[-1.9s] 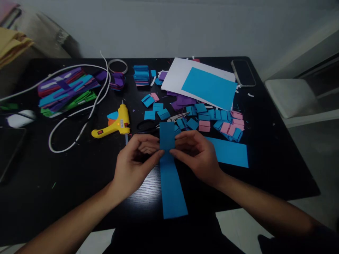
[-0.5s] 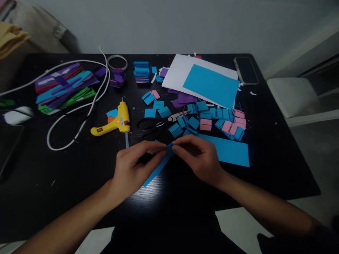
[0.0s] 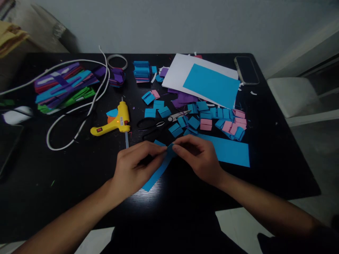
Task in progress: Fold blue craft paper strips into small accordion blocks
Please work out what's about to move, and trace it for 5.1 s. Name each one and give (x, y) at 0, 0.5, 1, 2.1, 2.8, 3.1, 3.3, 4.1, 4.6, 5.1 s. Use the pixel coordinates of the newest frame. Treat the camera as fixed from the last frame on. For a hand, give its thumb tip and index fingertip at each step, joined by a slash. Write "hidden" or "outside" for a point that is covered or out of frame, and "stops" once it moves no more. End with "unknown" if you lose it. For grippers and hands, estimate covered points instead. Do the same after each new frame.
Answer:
blue paper strip: (160, 169) (162, 168) (160, 172) (157, 173) (161, 180) (156, 173) (163, 175) (167, 176) (166, 169) (167, 167)
left hand: (163, 156)/(167, 154) (164, 157)/(173, 155) (165, 153)/(166, 147) (165, 154)/(164, 157) (163, 155)/(162, 159) (156, 145)/(154, 149) (163, 149)/(163, 154) (156, 148)/(156, 151) (161, 149)/(166, 142) (159, 147)/(160, 143)
right hand: (172, 148)/(172, 147) (171, 148)/(171, 148) (168, 152)/(169, 149) (172, 147)/(170, 149) (169, 157)/(170, 159) (173, 148)/(173, 149) (168, 154)/(170, 156) (170, 151)/(172, 153) (171, 146)/(173, 148) (178, 138)/(179, 147)

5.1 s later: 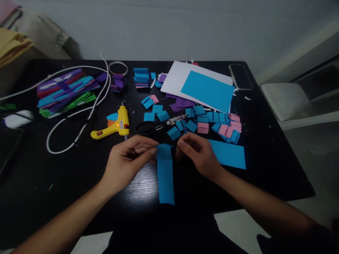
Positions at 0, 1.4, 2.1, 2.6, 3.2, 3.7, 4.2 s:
blue paper strip: (165, 169) (165, 166) (174, 174) (172, 181) (167, 178) (166, 177) (163, 178)
left hand: (158, 149)/(159, 146) (161, 151)/(160, 155) (165, 156)/(163, 159) (160, 155)/(164, 155) (158, 156)/(163, 153) (164, 156)/(163, 161) (163, 156)/(161, 159)
right hand: (176, 141)/(177, 149) (172, 167)/(167, 158) (168, 156)/(172, 155) (170, 157)/(169, 152) (167, 157)/(167, 156) (167, 155)/(168, 157) (169, 157)/(172, 159)

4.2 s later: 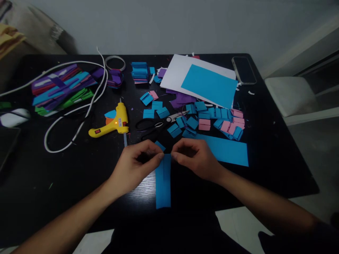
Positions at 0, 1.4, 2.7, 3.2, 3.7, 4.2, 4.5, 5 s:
blue paper strip: (163, 177) (170, 175) (171, 177) (175, 177) (167, 162) (165, 163) (164, 164) (160, 144)
left hand: (163, 154)/(161, 158) (156, 148)/(154, 153) (160, 157)/(166, 148) (160, 151)/(164, 145) (157, 145)/(148, 137) (163, 152)/(164, 149) (157, 147)/(156, 147) (157, 153)/(163, 150)
right hand: (170, 155)/(172, 157) (172, 150)/(174, 152) (169, 149)/(169, 150) (176, 154)/(165, 142) (168, 155)/(167, 137) (168, 153)/(168, 147) (176, 153)/(169, 145) (167, 159)/(174, 145)

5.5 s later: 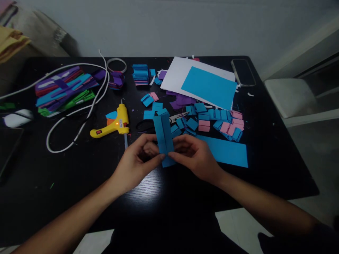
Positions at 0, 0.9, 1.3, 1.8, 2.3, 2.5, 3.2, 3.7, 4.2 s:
blue paper strip: (165, 139) (167, 150) (169, 161) (169, 162) (167, 160) (168, 161) (169, 165) (167, 164) (168, 169)
left hand: (166, 155)/(163, 141) (164, 152)/(164, 149) (160, 153)/(166, 151) (157, 159)/(170, 158) (163, 159)/(167, 154) (162, 158)/(167, 155) (164, 159)/(165, 159) (161, 156)/(162, 157) (163, 160)/(165, 161)
right hand: (167, 158)/(169, 145) (168, 156)/(168, 152) (171, 153)/(171, 150) (169, 156)/(168, 149) (168, 157)/(167, 151) (168, 156)/(167, 153) (170, 158)/(170, 157) (170, 156)/(171, 155) (168, 161)/(169, 161)

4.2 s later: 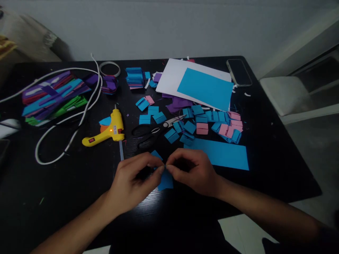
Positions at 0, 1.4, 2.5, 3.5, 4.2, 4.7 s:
blue paper strip: (166, 178) (166, 176) (163, 159) (164, 162) (162, 162) (167, 158)
left hand: (160, 167)/(162, 170) (155, 164)/(158, 168) (155, 157)/(159, 151) (158, 163)/(162, 162) (156, 160)/(158, 159) (158, 162)/(159, 163)
right hand: (166, 169)/(167, 169) (167, 165)/(168, 164) (170, 157)/(169, 155) (167, 165)/(170, 158) (165, 170)/(171, 149) (168, 164)/(168, 159)

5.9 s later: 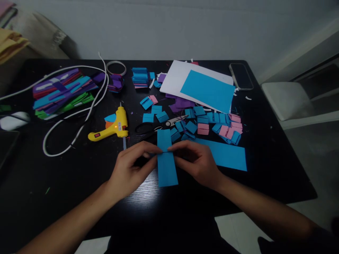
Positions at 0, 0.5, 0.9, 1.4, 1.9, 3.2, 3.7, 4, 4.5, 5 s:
blue paper strip: (166, 157) (156, 146) (161, 149) (167, 164) (164, 155) (165, 157) (166, 163) (171, 163) (164, 153) (166, 168)
left hand: (157, 156)/(162, 153) (154, 149)/(154, 153) (158, 154)/(159, 158) (156, 154)/(157, 151) (158, 153)/(154, 146) (163, 158)/(164, 156) (162, 157)/(164, 157) (161, 155)/(162, 153) (162, 154)/(159, 144) (157, 156)/(165, 157)
right hand: (170, 160)/(168, 150) (174, 156)/(170, 143) (170, 169)/(167, 148) (167, 168)/(166, 145) (169, 164)/(169, 142) (169, 159)/(168, 153) (174, 156)/(168, 152) (175, 154)/(170, 150) (171, 157)/(169, 151) (175, 152)/(170, 153)

